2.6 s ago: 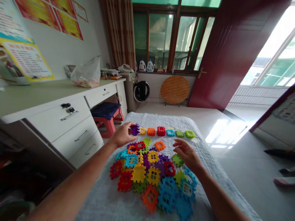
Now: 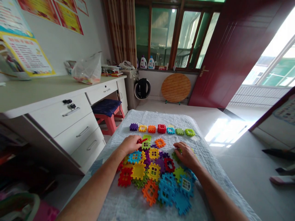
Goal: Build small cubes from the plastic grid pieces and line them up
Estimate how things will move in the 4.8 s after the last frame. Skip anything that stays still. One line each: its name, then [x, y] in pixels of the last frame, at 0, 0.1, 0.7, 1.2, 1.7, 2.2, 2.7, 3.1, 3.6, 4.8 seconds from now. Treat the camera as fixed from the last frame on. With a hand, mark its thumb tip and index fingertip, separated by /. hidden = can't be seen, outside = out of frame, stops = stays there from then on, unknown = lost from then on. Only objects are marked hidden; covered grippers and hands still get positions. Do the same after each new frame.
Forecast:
red open-frame grid piece: [169, 165] [169, 165] [169, 165] [171, 155] [174, 154] [175, 151] [175, 155] [176, 151] [158, 153] [162, 124]
red window grid piece: [142, 141] [142, 139] [158, 154] [158, 154] [158, 154] [158, 154] [158, 154] [158, 154] [156, 154] [161, 126]
left hand: [141, 145]/[142, 144] [142, 142]/[142, 143] [145, 142]/[147, 137] [134, 142]/[133, 141] [135, 145]/[135, 143] [134, 142]/[134, 140] stops
right hand: [176, 150]/[173, 147] [176, 150]/[173, 147] [173, 155]/[171, 150] [172, 156]/[171, 157] [177, 152]/[171, 149] [179, 151]/[172, 143] [179, 160]/[171, 150] [176, 157]/[172, 147] [159, 161]/[156, 151] [163, 129]/[162, 123]

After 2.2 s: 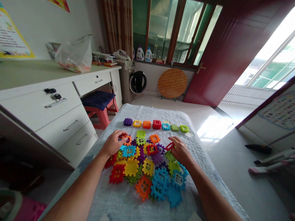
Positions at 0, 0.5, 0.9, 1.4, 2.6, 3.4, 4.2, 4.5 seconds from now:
red open-frame grid piece: [170, 147] [169, 150] [170, 147] [152, 149] [158, 120] [157, 122] stops
red window grid piece: [152, 149] [152, 149] [152, 149] [150, 150] [157, 122] hidden hidden hidden
lime solid grid piece: [141, 134] [141, 134] [141, 134] [141, 134] [141, 134] [141, 134] [148, 133] [157, 140]
right hand: [174, 147]/[167, 139] [173, 156]/[166, 146] [170, 153]/[167, 143] [153, 157]/[150, 147] [158, 125]/[158, 119] [148, 136]/[145, 132] [146, 139]/[148, 133] [157, 140]/[155, 138]

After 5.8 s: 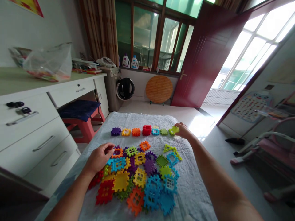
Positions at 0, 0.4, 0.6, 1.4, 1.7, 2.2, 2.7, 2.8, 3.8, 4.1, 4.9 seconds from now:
green window grid piece: [131, 151] [131, 151] [131, 151] [131, 150] [159, 131] [164, 131] [164, 131] [164, 131] [164, 131] [164, 131] hidden
green patterned grid piece: [162, 161] [162, 161] [162, 161] [162, 161] [162, 161] [162, 161] [162, 161] [161, 160] [160, 147] [159, 148] [164, 130]
right hand: [175, 134]/[173, 127] [174, 136]/[172, 128] [173, 134]/[172, 125] [133, 156]/[128, 148] [161, 136]/[156, 130] [167, 135]/[163, 129] [163, 156]/[159, 155] [164, 155]/[160, 156] [160, 149]/[161, 145] [158, 152]/[158, 145] [166, 132]/[164, 126]

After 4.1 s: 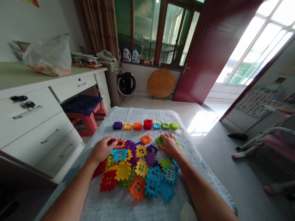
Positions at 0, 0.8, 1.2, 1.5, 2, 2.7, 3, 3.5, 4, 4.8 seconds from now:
green patterned grid piece: [160, 141] [165, 124] stops
lime solid grid piece: [166, 164] [166, 164] [166, 164] [166, 164] [163, 157] [163, 150] [167, 143] [174, 124] stops
right hand: [159, 146]/[159, 139] [168, 127]/[165, 120] [166, 129]/[164, 121] [165, 160]/[161, 155] [164, 153]/[161, 149] [164, 156]/[160, 146] [167, 146]/[164, 137] [175, 127]/[174, 122] [176, 128]/[172, 122] [174, 130]/[171, 121]

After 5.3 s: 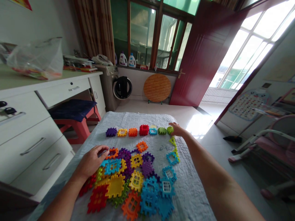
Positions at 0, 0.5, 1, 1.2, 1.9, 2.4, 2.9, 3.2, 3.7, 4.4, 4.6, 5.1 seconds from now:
lime triangle grid pieces: [174, 144] [172, 143] [168, 156] [166, 155] [151, 159] stops
blue open-frame grid piece: [172, 158] [172, 158] [172, 158] [171, 157] [164, 153] [157, 157] [157, 154] [154, 156] [154, 156] hidden hidden hidden
blue solid grid piece: hidden hidden [109, 159] [109, 158] [110, 159] [110, 160] [110, 155] [114, 155] [142, 158] [145, 163] stops
left hand: [109, 151]/[108, 149] [113, 152]/[112, 150] [112, 150]/[114, 147] [111, 151]/[112, 148] [113, 157]/[115, 150] [114, 164]/[115, 153] [114, 158]/[114, 148] [116, 159]/[116, 148] [143, 166]/[145, 151] [112, 152]/[111, 149] stops
right hand: [172, 134]/[169, 125] [171, 145]/[169, 139] [169, 160]/[168, 148] [169, 161]/[165, 152] [165, 152]/[161, 141] [158, 158]/[157, 148] [156, 157]/[156, 149] [156, 156]/[155, 149] [156, 162]/[154, 151] [148, 172]/[145, 157] [146, 172]/[144, 158] [144, 172]/[143, 159]

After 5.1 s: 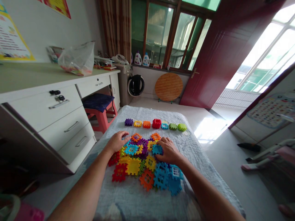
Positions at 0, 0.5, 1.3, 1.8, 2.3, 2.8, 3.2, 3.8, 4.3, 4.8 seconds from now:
blue solid grid piece: [157, 149] [168, 126] [165, 125] stops
left hand: [131, 137]/[130, 135] [131, 137]/[130, 135] [131, 137]/[130, 135] [131, 137]/[130, 135] [130, 137]/[132, 136] [130, 147]/[132, 138] [132, 140]/[132, 136] [132, 141]/[133, 139] [140, 139]/[137, 135] [142, 140]/[139, 137]
right hand: [157, 157]/[156, 146] [168, 132]/[168, 124] [164, 129]/[164, 123] [165, 129]/[164, 121] [166, 147]/[163, 139] [172, 143]/[170, 140] stops

